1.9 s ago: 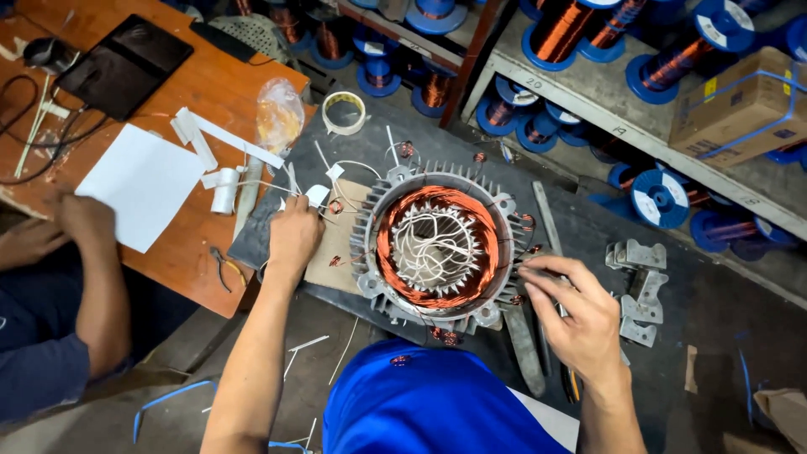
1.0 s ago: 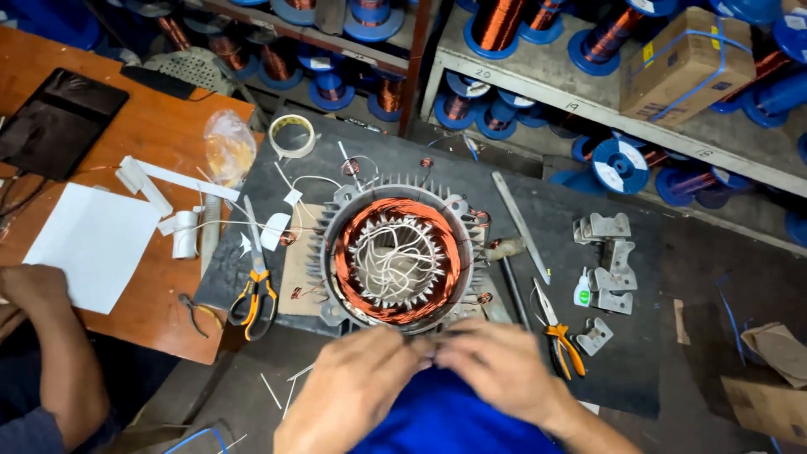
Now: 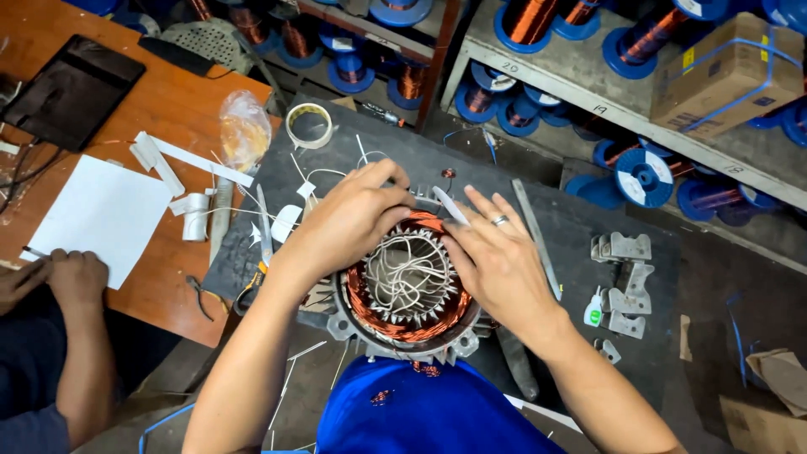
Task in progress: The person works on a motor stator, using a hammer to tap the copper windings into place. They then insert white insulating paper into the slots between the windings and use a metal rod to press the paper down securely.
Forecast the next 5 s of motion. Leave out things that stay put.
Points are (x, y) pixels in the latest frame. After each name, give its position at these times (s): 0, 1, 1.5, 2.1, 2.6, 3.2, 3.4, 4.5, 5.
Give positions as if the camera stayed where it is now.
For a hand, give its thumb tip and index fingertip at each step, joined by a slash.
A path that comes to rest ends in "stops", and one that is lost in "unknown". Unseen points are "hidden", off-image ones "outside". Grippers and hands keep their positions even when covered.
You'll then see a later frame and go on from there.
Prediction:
white insulating paper piece: (450, 206) (455, 196) (453, 194) (458, 205) (455, 207) (453, 199) (447, 185) (432, 188) (526, 278)
left hand: (408, 214)/(407, 212) (431, 216)/(436, 218) (430, 218)/(434, 220) (436, 219)/(436, 198) (443, 215)/(453, 188) (442, 218)/(444, 187) (438, 217)/(435, 176) (433, 218)/(439, 179) (383, 243)/(389, 224)
right hand: (442, 238)/(441, 223) (445, 229)/(446, 220) (441, 230)/(443, 221) (440, 233)/(447, 218) (438, 233)/(440, 219) (438, 231)/(440, 216) (447, 220)/(444, 211) (450, 223)/(443, 227) (528, 289)/(539, 241)

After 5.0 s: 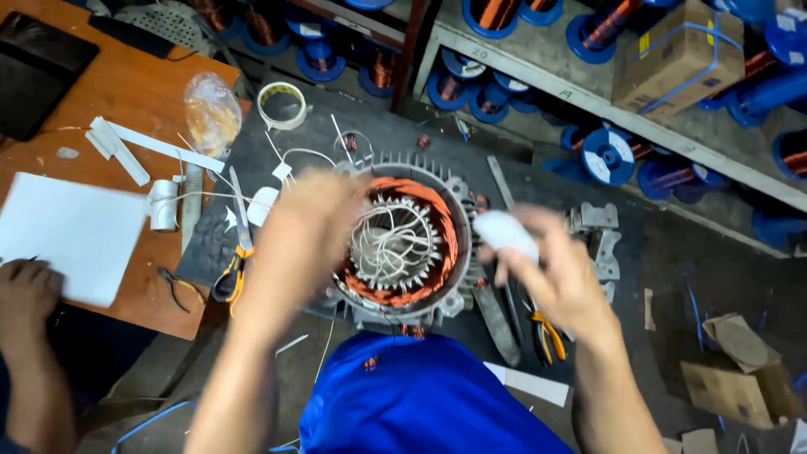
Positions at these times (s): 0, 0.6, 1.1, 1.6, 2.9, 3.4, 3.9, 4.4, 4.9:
white insulating paper piece: (506, 235) (518, 242) (533, 229) (520, 184) (463, 168) (523, 147) (446, 196) (405, 193) (398, 194)
left hand: (366, 206)/(371, 188) (343, 173)/(344, 140) (267, 207)/(272, 199) (284, 191)/(294, 176) (291, 240)/(311, 218) (259, 184)/(270, 182) (380, 194)/(382, 136) (379, 194)/(382, 141) (374, 192)/(384, 142)
right hand: (508, 245)/(516, 198) (521, 248)/(539, 223) (534, 234)/(523, 216) (507, 192)/(511, 187) (470, 173)/(467, 164) (531, 134)/(537, 129) (463, 191)/(461, 194) (411, 196)/(419, 197) (403, 198)/(414, 200)

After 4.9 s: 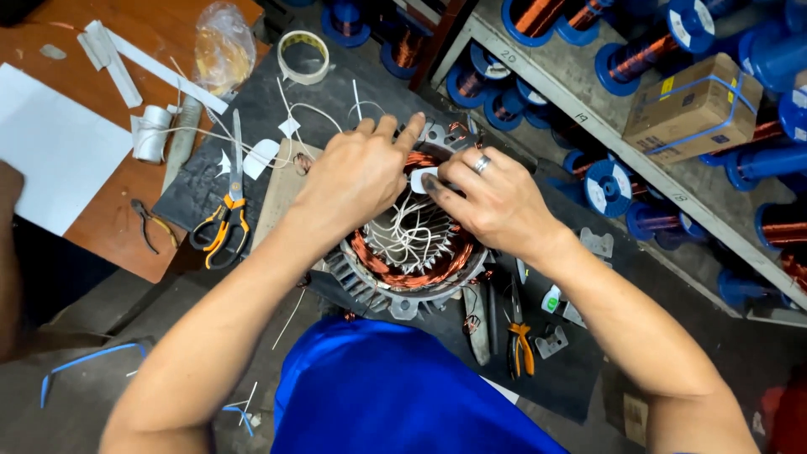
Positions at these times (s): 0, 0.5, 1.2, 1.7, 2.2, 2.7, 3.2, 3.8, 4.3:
white insulating paper piece: (425, 180) (416, 178) (405, 178) (401, 177) (417, 169) hidden hidden hidden hidden
left hand: (394, 173)/(417, 122) (390, 174)/(414, 119) (380, 163)/(418, 108) (397, 186)/(416, 114) (411, 186)/(415, 114) (424, 162)/(408, 155) (410, 162)/(413, 151) (421, 164)/(401, 162) (408, 162)/(398, 156)
right hand: (431, 186)/(439, 190) (420, 189)/(429, 188) (407, 188)/(425, 198) (422, 171)/(426, 174) (443, 163)/(438, 155) (461, 160)/(462, 163) (475, 162)/(458, 161) (439, 159)/(444, 163) (436, 157)/(448, 164)

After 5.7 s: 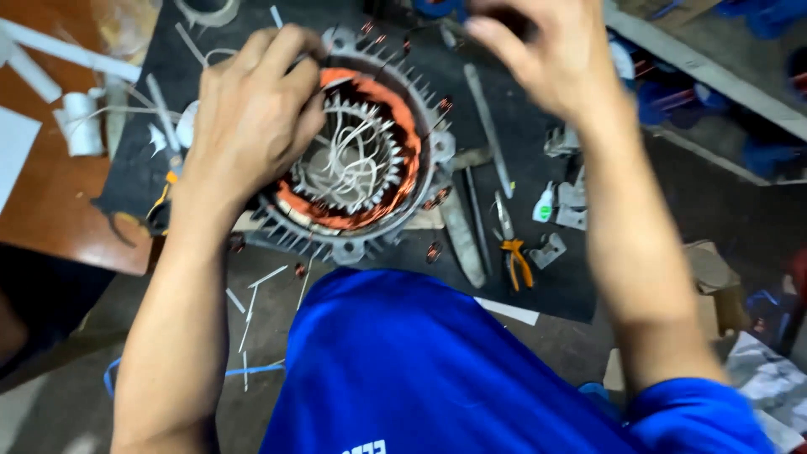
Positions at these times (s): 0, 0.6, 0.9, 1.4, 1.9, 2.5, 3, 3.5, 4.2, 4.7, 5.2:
white insulating paper piece: hidden (207, 92) (226, 174) hidden hidden hidden hidden hidden hidden hidden hidden
flat grey metal rod: (489, 130) (496, 124) (657, 106) (457, 193) (386, 241) (376, 247) (373, 240) (412, 37) (398, 32) (389, 106) (409, 156)
left hand: (318, 92)/(301, 88) (171, 91)/(114, 98) (228, 164)/(250, 175) (302, 117)/(246, 28) (307, 106)/(251, 51) (302, 109)/(254, 49) (303, 113)/(259, 57) (305, 101)/(259, 67) (308, 98)/(277, 83) (286, 99)/(279, 98) (306, 97)/(275, 83)
right hand: (458, 47)/(471, 19) (501, 154)/(508, 156) (602, 73)/(652, 63) (367, 232)/(382, 196) (330, 296)/(354, 230) (322, 254)/(347, 226) (314, 239)/(340, 208) (293, 59)/(356, 95) (308, 26)/(353, 65) (257, 84)/(319, 105) (314, 132)/(380, 146)

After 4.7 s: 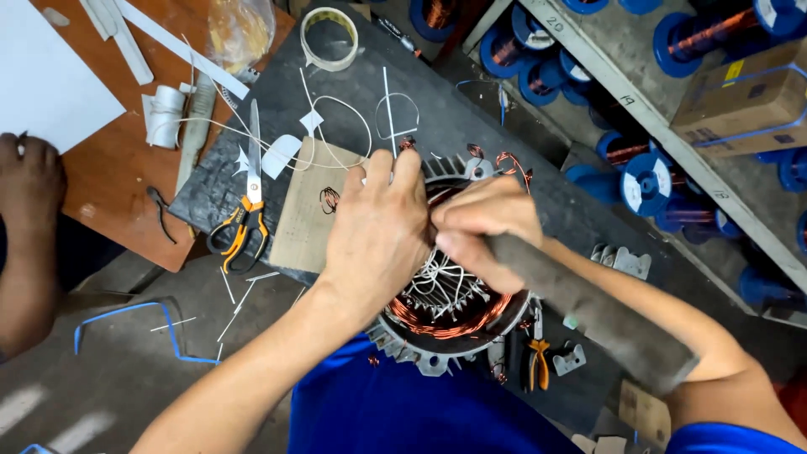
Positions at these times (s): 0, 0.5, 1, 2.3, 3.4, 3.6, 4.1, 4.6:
motor stator with copper windings: (441, 262) (447, 262) (448, 260) (449, 265) (459, 286) stops
white insulating paper piece: hidden hidden hidden hidden (352, 268) (379, 282) (397, 267) (479, 306)
flat grey metal rod: (567, 296) (570, 345) (504, 343) (671, 230) (680, 263) (678, 274) (682, 252) (528, 341)
left hand: (417, 198)/(407, 192) (436, 201)/(410, 179) (431, 208)/(407, 186) (443, 206)/(409, 185) (337, 218)/(368, 171) (360, 269)/(384, 226) (381, 268)/(381, 254) (441, 315)/(458, 301)
right hand: (448, 236)/(477, 247) (505, 315)/(532, 312) (446, 316)/(483, 316) (564, 179)/(563, 221) (570, 213)/(582, 164) (571, 233)/(591, 172) (632, 229)/(637, 220) (599, 282)/(601, 263)

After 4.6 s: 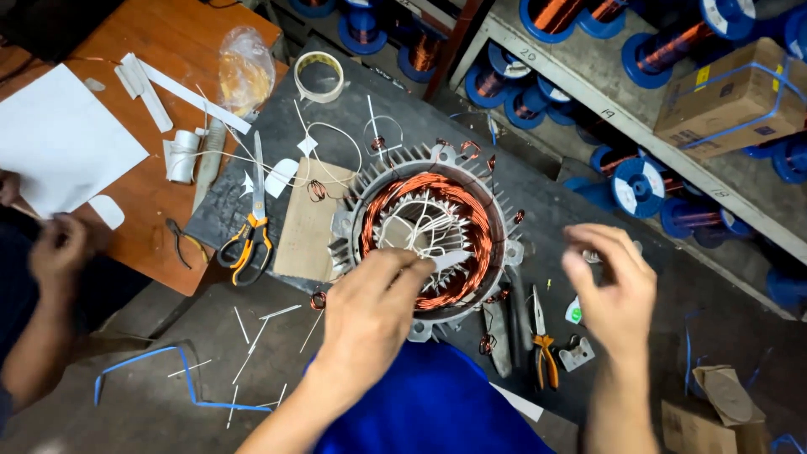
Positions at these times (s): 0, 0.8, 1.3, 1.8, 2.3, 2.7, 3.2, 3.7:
white insulating paper piece: (446, 261) (436, 203) (423, 189) hidden hidden hidden hidden hidden
left hand: (414, 272)/(427, 258) (396, 222)/(385, 214) (401, 216)/(394, 194) (411, 185)/(415, 175) (420, 175)/(417, 180) (424, 173)/(420, 177) (436, 169)/(423, 172) (435, 166)/(422, 171)
right hand: (567, 246)/(567, 231) (454, 208)/(461, 213) (445, 193)/(450, 196) (467, 179)/(465, 184) (482, 179)/(470, 179) (482, 177)/(475, 179) (470, 180)/(475, 179) (475, 182)/(467, 178)

